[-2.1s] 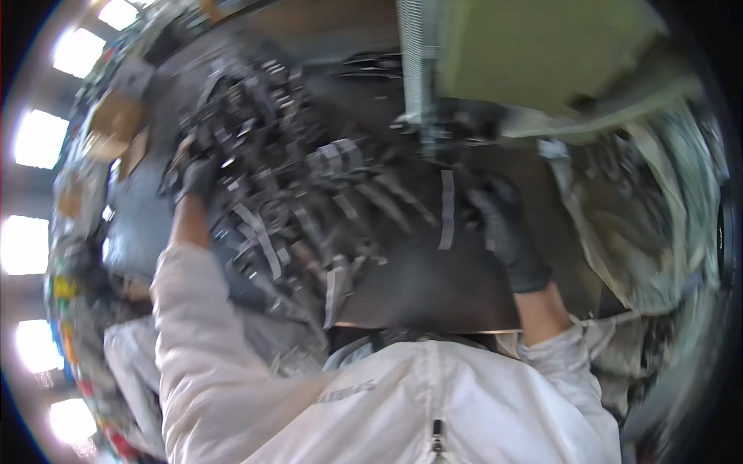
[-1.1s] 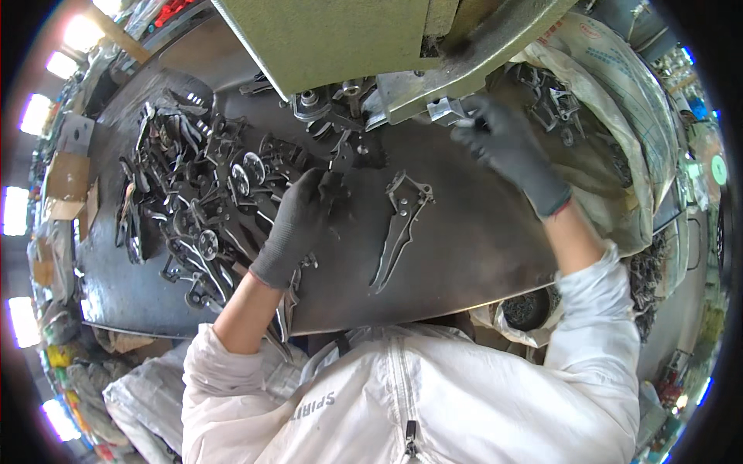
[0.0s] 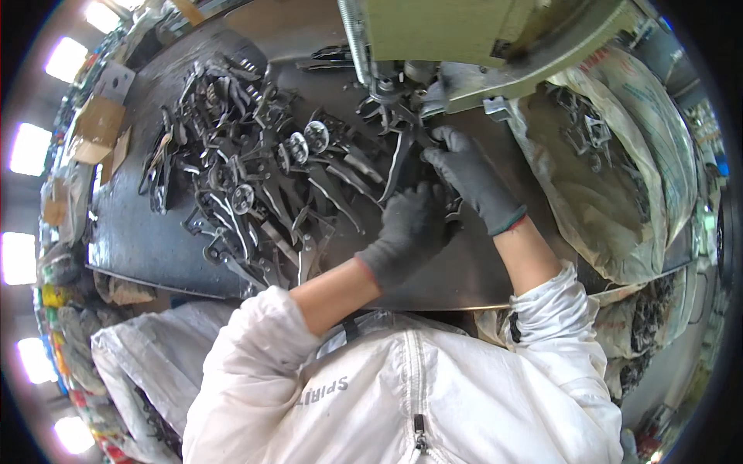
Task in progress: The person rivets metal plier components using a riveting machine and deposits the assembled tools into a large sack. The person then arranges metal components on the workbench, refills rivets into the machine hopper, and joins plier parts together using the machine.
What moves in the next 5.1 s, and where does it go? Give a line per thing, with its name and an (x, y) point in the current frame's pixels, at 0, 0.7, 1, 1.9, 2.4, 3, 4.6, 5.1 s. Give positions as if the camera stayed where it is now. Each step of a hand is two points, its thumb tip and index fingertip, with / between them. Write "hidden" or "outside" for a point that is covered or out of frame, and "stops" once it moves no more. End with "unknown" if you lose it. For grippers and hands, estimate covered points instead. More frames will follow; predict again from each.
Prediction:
assembled locking pliers: (445, 212) (399, 270) (303, 253) hidden hidden hidden hidden hidden
plier body with clamp jaw: (430, 142) (435, 158) (427, 158) (336, 145) (302, 137) (298, 112) hidden hidden
steel plier handle: (398, 157) (410, 169) (392, 168) (331, 200) (300, 183) (300, 156) hidden hidden
large bunch of assembled pliers: (279, 186) (279, 186) (279, 186) (264, 175) (245, 153) (245, 131) (132, 438) (162, 433)
left hand: (451, 218)/(436, 198) (380, 305)/(371, 285) (316, 290)/(283, 256) (240, 191)/(228, 191) (227, 165)/(222, 152) (222, 138)/(225, 128) outside/(126, 452) (158, 448)/(153, 440)
right hand: (429, 150)/(431, 136) (430, 161)/(422, 153) (426, 159)/(422, 153) (334, 159)/(323, 154) (284, 141)/(285, 131) (285, 115)/(287, 101) (99, 370)/(83, 340) (204, 270)/(204, 224)

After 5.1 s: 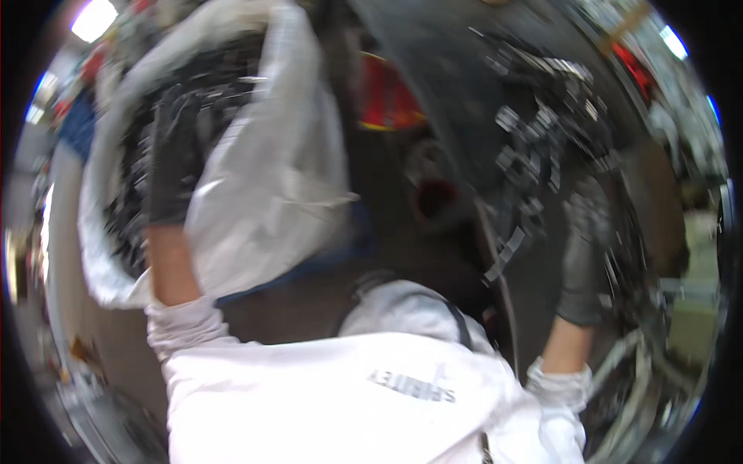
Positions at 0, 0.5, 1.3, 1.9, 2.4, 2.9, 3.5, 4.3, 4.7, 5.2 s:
small bunch of assembled pliers: (522, 180) (527, 179) (549, 119) (542, 130) (551, 131) (555, 102) (145, 59) hidden hidden hidden
assembled locking pliers: hidden (606, 158) (606, 158) (613, 160) (564, 135) hidden hidden hidden hidden hidden
pile of steel plier handles: (557, 81) (557, 81) (557, 81) (557, 81) (557, 81) (557, 81) (557, 81) (557, 81) (559, 105) (546, 110)
left hand: (185, 110)/(186, 98) (505, 212)/(507, 171) (556, 133)/(531, 102) (550, 142)/(523, 108) (552, 151)/(547, 127) (531, 108)/(545, 121) (152, 68)/(161, 56) (501, 40)/(503, 27) (603, 83)/(594, 62) (601, 98)/(591, 73)
right hand: (579, 209)/(586, 187) (506, 242)/(544, 217) (540, 154)/(557, 134) (608, 164)/(615, 166) (543, 161)/(559, 149) (585, 192)/(609, 167) (586, 243)/(598, 225) (584, 227)/(597, 211) (580, 221)/(594, 207) (581, 219)/(593, 207)

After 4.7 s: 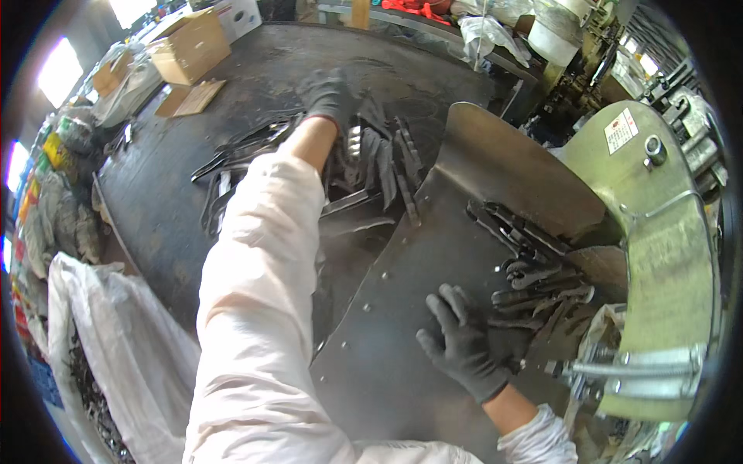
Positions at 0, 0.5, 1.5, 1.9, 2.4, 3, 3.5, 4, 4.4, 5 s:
pile of steel plier handles: (337, 162) (335, 170) (364, 263) (374, 258) (377, 257) (378, 253) (371, 260) (372, 253) (372, 253) (382, 266)
left hand: (360, 91)/(336, 72) (382, 100)/(355, 79) (447, 176)/(431, 154) (323, 91)/(310, 78) (326, 148)/(328, 128) (271, 147)/(274, 138) (329, 138)/(333, 116) (277, 104)/(264, 100) (308, 174)/(307, 160) (255, 228)/(251, 207)
right hand: (423, 333)/(433, 301) (424, 330)/(432, 300) (473, 311)/(484, 294) (471, 311)/(483, 295) (464, 311)/(477, 292) (464, 309)/(475, 291) (459, 311)/(468, 293) (463, 314)/(472, 294) (464, 314)/(472, 295) (326, 404)/(317, 376)

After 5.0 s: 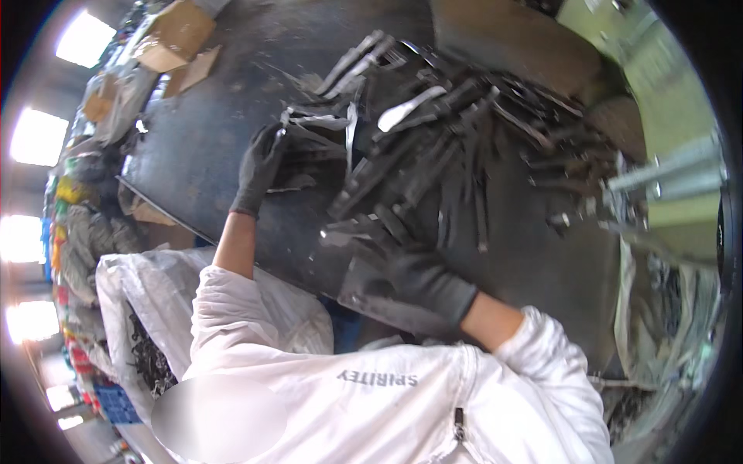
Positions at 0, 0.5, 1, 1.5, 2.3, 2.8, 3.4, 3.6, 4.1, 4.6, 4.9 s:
pile of steel plier handles: (406, 145) (425, 135) (480, 164) stops
plier body with clamp jaw: hidden hidden hidden hidden hidden (580, 321) (545, 368) (568, 339) (609, 271) (590, 236) (578, 239)
steel plier handle: hidden hidden hidden hidden hidden hidden hidden (489, 218) (562, 261) (592, 247) (575, 247)
left hand: (284, 143)/(278, 129) (394, 152)/(371, 119) (461, 219)/(466, 188) (456, 219)/(464, 193) (461, 215)/(465, 196) (486, 211)/(486, 191) (474, 218)/(476, 198) (473, 222)/(467, 211) (554, 250)/(547, 236) (573, 230)/(572, 238) (544, 229)/(537, 210)
right hand: (373, 279)/(360, 247) (504, 210)/(497, 182) (679, 252)/(689, 252) (689, 287)/(707, 280) (682, 296)/(690, 288) (646, 298)/(665, 284) (575, 338)/(581, 320) (499, 345)/(488, 326) (603, 275)/(601, 258) (590, 241)/(586, 229) (575, 239)/(571, 229)

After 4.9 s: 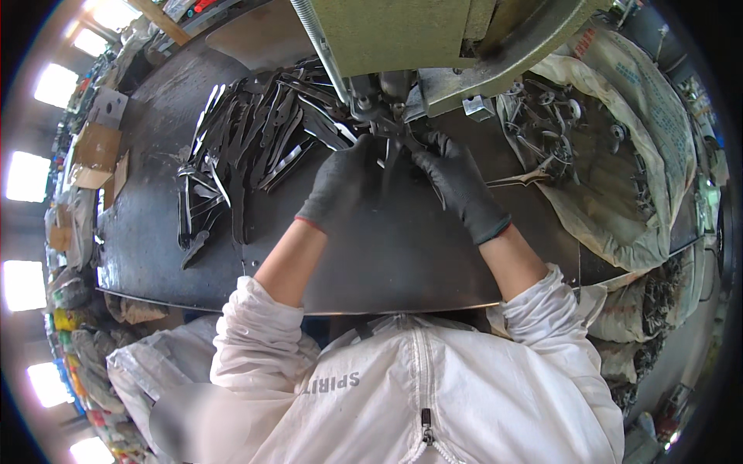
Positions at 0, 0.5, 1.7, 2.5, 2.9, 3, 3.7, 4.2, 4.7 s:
plier body with clamp jaw: (418, 148) (412, 148) (361, 212) stops
steel plier handle: (389, 157) (374, 172) (349, 233) stops
plier body with clamp jaw: (534, 175) (534, 175) (543, 191) (409, 143) (411, 153) (407, 154) (417, 159) hidden hidden
steel plier handle: hidden (325, 187) (351, 197) (376, 149) (367, 171) (363, 172) (392, 178) hidden hidden
plier body with clamp jaw: hidden hidden hidden hidden hidden hidden hidden (561, 121) (581, 141)
steel plier handle: hidden hidden hidden hidden hidden hidden (261, 179) (357, 177) (355, 175)
left hand: (375, 161)/(365, 149) (334, 195)/(328, 170) (352, 189)/(360, 195) (382, 141)/(390, 150) (309, 164)/(306, 154) (273, 181)/(266, 166) (267, 178)/(257, 167) (369, 178)/(372, 177) (356, 177)/(361, 183)
right hand: (408, 150)/(404, 144) (413, 151)/(407, 141) (538, 191)/(537, 183) (412, 146)/(406, 136) (414, 157)/(410, 143) (412, 157)/(408, 145) (417, 164)/(411, 156) (549, 137)/(560, 121) (571, 175)/(575, 159)

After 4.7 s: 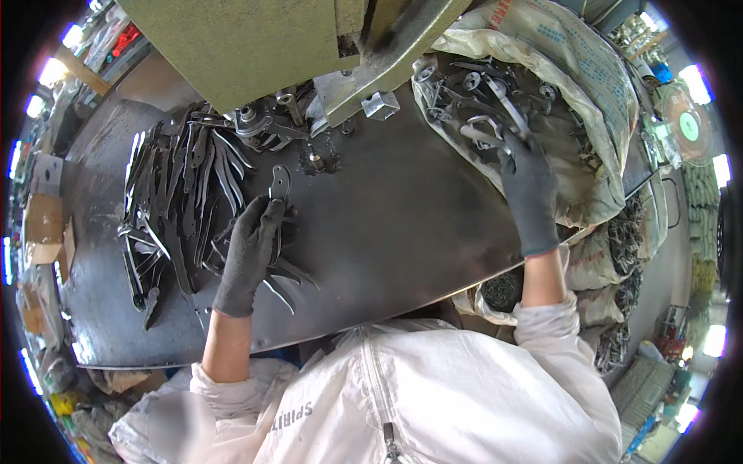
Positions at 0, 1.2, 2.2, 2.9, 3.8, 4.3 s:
plier body with clamp jaw: (511, 114) (320, 153) (339, 167) hidden (284, 269) (284, 269)
steel plier handle: (279, 200) (302, 165) (318, 193) hidden hidden hidden
plier body with clamp jaw: (482, 137) (482, 137) (482, 137) (408, 176) (369, 145) (355, 142)
steel plier handle: hidden hidden (213, 213) (284, 194) (278, 190) (294, 175)
left hand: (279, 203)/(288, 206) (304, 165)/(314, 169) (223, 211)/(215, 193) (292, 198)/(297, 205) (275, 191)/(286, 192) (291, 170)/(300, 164)
right hand: (507, 150)/(508, 133) (328, 162)/(319, 151) (341, 177)/(335, 167) (441, 170)/(416, 156) (366, 154)/(371, 132) (354, 138)/(349, 127)

